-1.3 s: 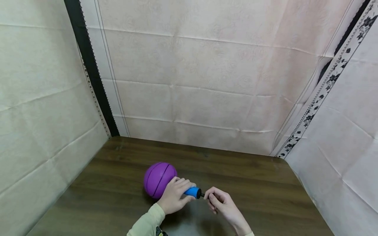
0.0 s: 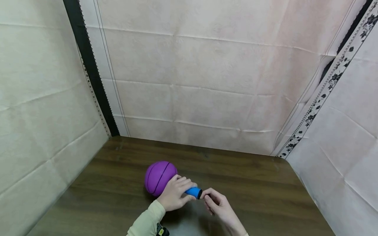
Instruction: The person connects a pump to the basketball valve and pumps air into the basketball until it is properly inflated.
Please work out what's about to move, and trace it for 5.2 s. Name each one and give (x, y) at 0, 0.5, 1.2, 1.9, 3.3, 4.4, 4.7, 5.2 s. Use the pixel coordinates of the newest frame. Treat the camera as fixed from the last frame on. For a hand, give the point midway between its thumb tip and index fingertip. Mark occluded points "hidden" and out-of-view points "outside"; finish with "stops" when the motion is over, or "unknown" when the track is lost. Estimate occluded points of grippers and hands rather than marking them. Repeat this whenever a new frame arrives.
purple basketball: (162, 179) (158, 179) (156, 177) (158, 178) (154, 179) (159, 176) (157, 176) (160, 179)
blue hand pump with black handle: (191, 191) (187, 188) (182, 182) (187, 188) (182, 188) (185, 187) (183, 187) (189, 194)
left hand: (197, 193) (193, 190) (188, 185) (191, 189) (187, 189) (191, 191) (188, 190) (194, 197)
right hand: (202, 197) (206, 196) (215, 192) (200, 194) (210, 197) (206, 202) (207, 204) (197, 203)

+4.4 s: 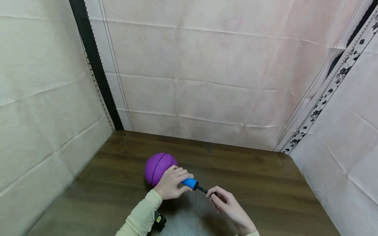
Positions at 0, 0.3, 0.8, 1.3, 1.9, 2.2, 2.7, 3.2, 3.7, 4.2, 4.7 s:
right hand: (208, 196) (209, 198) (199, 197) (218, 191) (199, 192) (213, 193) (201, 193) (214, 191) (206, 194) (200, 193) (217, 190)

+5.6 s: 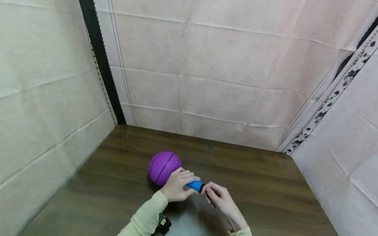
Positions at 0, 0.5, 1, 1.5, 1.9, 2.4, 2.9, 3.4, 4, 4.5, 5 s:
blue hand pump with black handle: (194, 184) (187, 176) (190, 181) (192, 181) (186, 176) (185, 174) (190, 179) (187, 175) (194, 177) stops
left hand: (199, 187) (191, 179) (196, 184) (195, 184) (189, 179) (189, 177) (193, 180) (192, 177) (199, 179) (187, 173) (179, 169)
right hand: (203, 192) (216, 193) (206, 193) (208, 194) (216, 195) (214, 193) (201, 187) (214, 188) (203, 178) (196, 181) (198, 182)

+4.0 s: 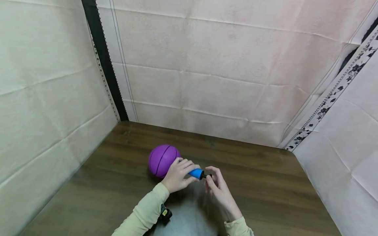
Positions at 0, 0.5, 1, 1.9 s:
left hand: (199, 175) (187, 169) (180, 165) unknown
right hand: (203, 174) (196, 177) (198, 177) unknown

